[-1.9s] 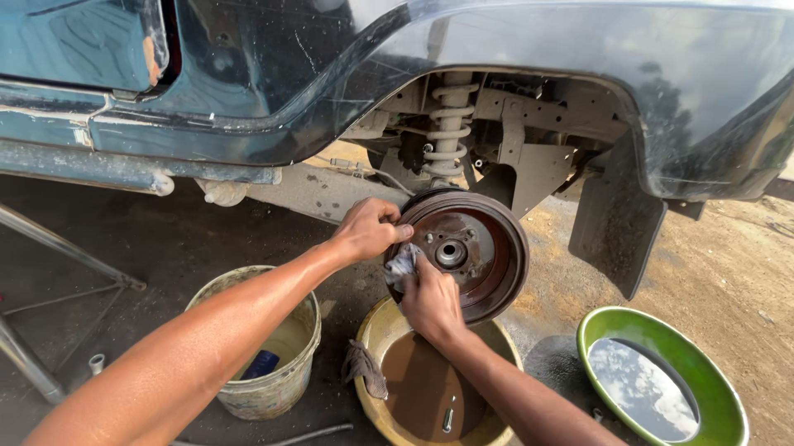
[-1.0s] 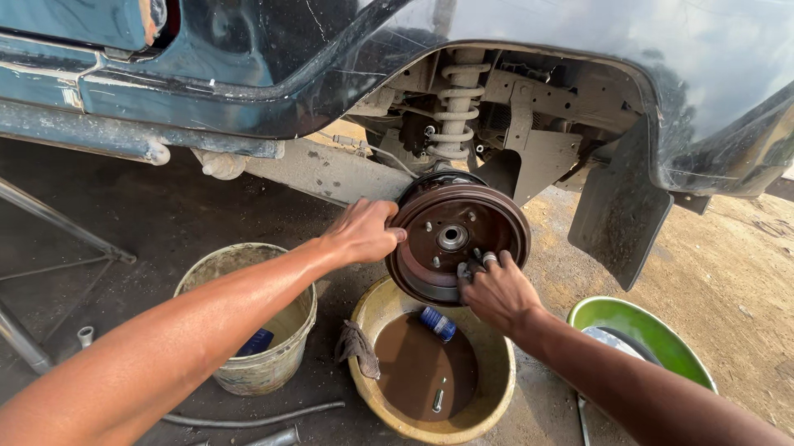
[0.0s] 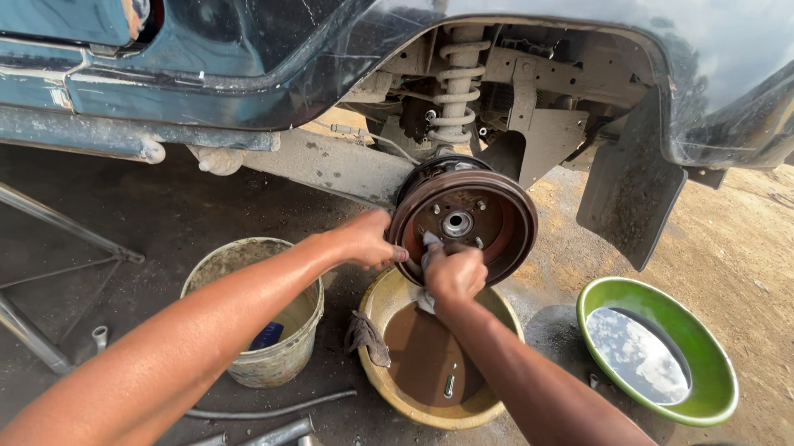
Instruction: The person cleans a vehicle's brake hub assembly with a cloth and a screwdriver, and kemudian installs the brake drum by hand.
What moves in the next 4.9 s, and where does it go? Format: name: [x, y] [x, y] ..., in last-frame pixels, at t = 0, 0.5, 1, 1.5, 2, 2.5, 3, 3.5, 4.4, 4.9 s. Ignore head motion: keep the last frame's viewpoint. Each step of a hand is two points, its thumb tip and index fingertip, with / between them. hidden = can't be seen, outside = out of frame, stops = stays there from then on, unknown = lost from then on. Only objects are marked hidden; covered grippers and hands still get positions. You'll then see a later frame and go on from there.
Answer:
gray cleaning cloth: [429, 270] [442, 272] [457, 297] [467, 265] [382, 268] [443, 270] [431, 288] [429, 249] [470, 230] [469, 230]
left hand: [406, 258]/[386, 250] [402, 259]/[397, 235] [417, 227]/[396, 206] [407, 260]/[383, 247] [402, 247]/[395, 233] [400, 262]/[378, 249] [397, 266]/[377, 248] [410, 241]/[405, 223] [414, 240]/[405, 217] [416, 228]/[412, 201]
right hand: [435, 248]/[446, 251] [462, 285]/[445, 267] [480, 275]/[480, 270] [464, 279]/[460, 267] [419, 233]/[427, 230] [460, 298]/[439, 271] [439, 287]/[419, 263] [451, 253]/[443, 225] [487, 250]/[495, 252] [472, 236]/[476, 225]

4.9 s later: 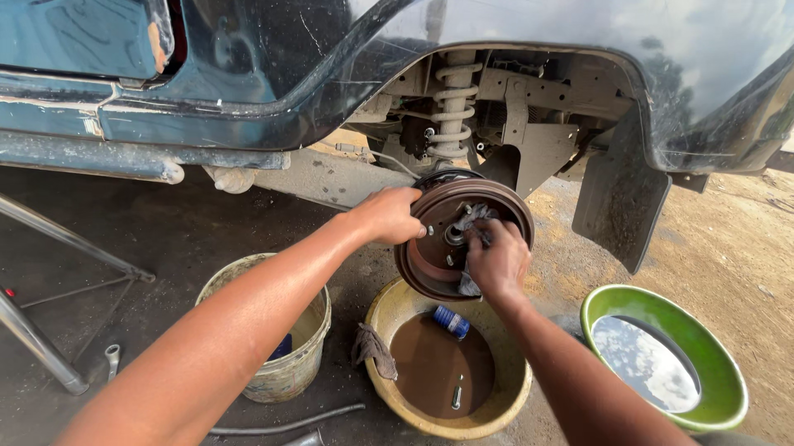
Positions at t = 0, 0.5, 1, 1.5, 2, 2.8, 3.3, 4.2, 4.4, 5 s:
gray cleaning cloth: [471, 235] [474, 229] [444, 260] [459, 264] [431, 235] [485, 283] [494, 224] [453, 198] [473, 198] [463, 200]
left hand: [419, 235]/[415, 209] [422, 240]/[418, 218] [421, 243]/[417, 220] [422, 250]/[415, 227] [405, 254]/[391, 242] [407, 277]/[386, 240] [418, 215]/[397, 218] [411, 237]/[398, 228] [415, 243]/[399, 235] [437, 221]/[406, 202]
right hand: [474, 241]/[478, 230] [484, 233]/[487, 222] [466, 277]/[453, 262] [474, 245]/[476, 247] [430, 258]/[420, 234] [516, 293]/[514, 297] [514, 239]/[515, 224] [444, 215]/[423, 207] [492, 211]/[487, 190] [485, 209]/[469, 191]

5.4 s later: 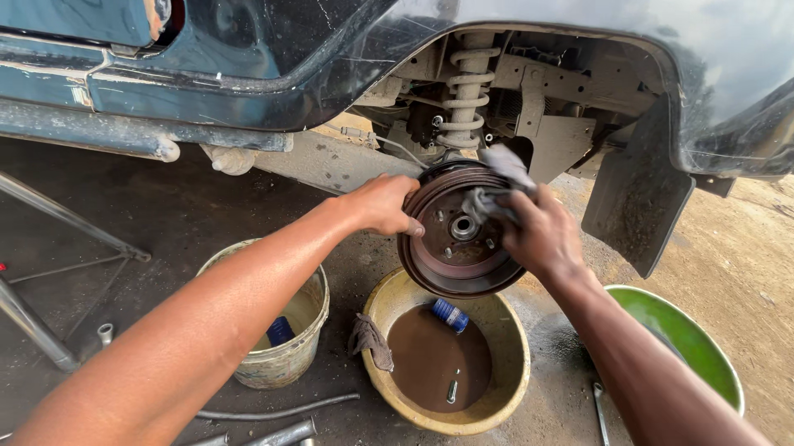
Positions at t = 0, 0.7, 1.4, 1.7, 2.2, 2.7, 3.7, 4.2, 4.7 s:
rusty brake drum: [466, 232] [465, 225] [460, 228] [455, 232] [463, 237] [481, 224] [488, 175] [481, 214] [487, 236]
gray cleaning cloth: [499, 190] [444, 283] [511, 302] [529, 303] [529, 300] [571, 304] [562, 275] [565, 301] [556, 319]
left hand: [420, 237]/[414, 204] [410, 247]/[389, 233] [420, 177]/[404, 193] [419, 221]/[391, 224] [416, 230]/[395, 219] [406, 231]/[425, 185] [419, 204]/[419, 173] [408, 163]/[430, 185] [482, 152]/[478, 196]
right hand: [508, 220]/[503, 200] [460, 288]/[459, 267] [502, 246]/[520, 233] [511, 250]/[512, 226] [534, 235]/[519, 208] [547, 248]/[565, 238] [565, 195]/[570, 183] [549, 230]/[564, 197] [563, 278]/[554, 238]

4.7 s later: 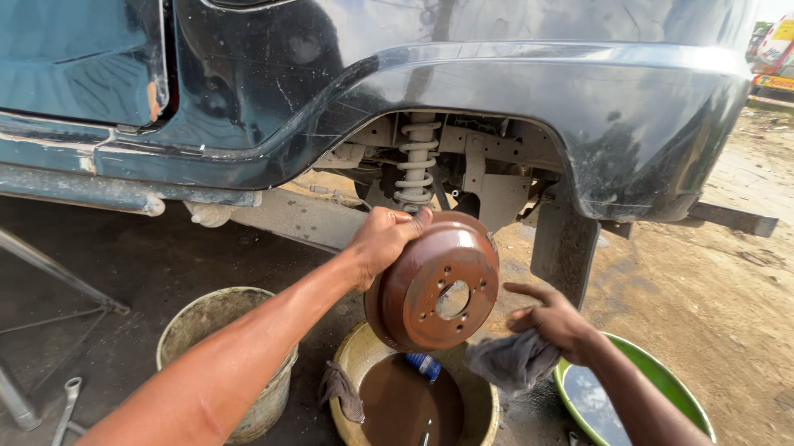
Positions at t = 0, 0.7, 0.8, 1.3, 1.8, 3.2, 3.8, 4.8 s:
rusty brake drum: [434, 282] [420, 269] [418, 266] [418, 271] [429, 275] [422, 270] [422, 274] [424, 279]
gray cleaning cloth: [511, 361] [465, 335] [469, 345] [462, 340] [397, 359] [388, 367] [375, 372] [383, 371]
left hand: [426, 214]/[427, 250] [399, 215]/[402, 231] [394, 214]/[397, 224] [395, 221]/[396, 222] [472, 238]/[462, 233] [466, 240]/[462, 242] [470, 251]/[463, 248] [473, 251]/[466, 250]
right hand: [513, 321]/[507, 286] [478, 286]/[474, 275] [475, 280]/[472, 272] [478, 277]/[472, 276] [450, 305]/[415, 297] [441, 317]/[418, 304] [437, 319]/[414, 307] [435, 327]/[416, 311]

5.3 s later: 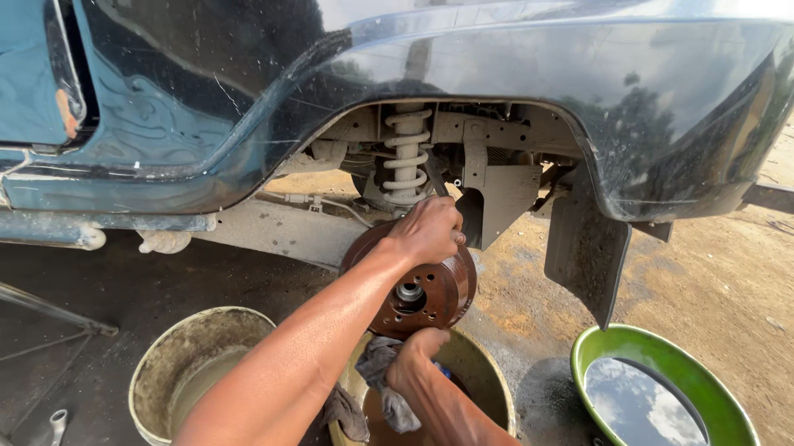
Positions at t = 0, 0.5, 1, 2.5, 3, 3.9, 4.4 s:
gray cleaning cloth: [386, 379] [455, 407] [442, 378] [477, 352] [467, 377] [465, 368] [467, 381]
left hand: [455, 238]/[449, 238] [464, 247]/[428, 232] [361, 245]/[341, 261] [337, 268]/[333, 279] [335, 269]/[331, 281] [338, 261]/[333, 270] [387, 283]/[341, 250]
right hand: [440, 331]/[418, 330] [486, 309]/[480, 312] [468, 253]/[468, 268] [464, 256]/[463, 258] [459, 254]/[458, 262] [463, 251]/[464, 258] [465, 255]/[463, 263]

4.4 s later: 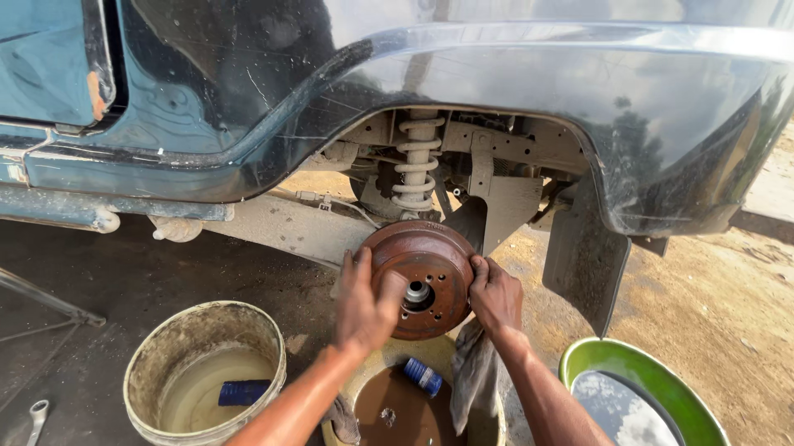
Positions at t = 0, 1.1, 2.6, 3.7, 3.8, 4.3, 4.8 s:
gray cleaning cloth: [473, 374] [474, 348] [454, 364] [458, 356] [458, 354] [451, 367] [455, 370]
left hand: [404, 277]/[360, 245] [438, 326]/[395, 229] [411, 285]/[353, 252] [411, 285]/[354, 249] [412, 283]/[354, 245] [411, 281]/[364, 219] [403, 294]/[415, 232]
right hand: [477, 256]/[472, 264] [496, 226]/[499, 212] [475, 247]/[477, 270] [474, 245]/[476, 268] [475, 246]/[475, 267] stops

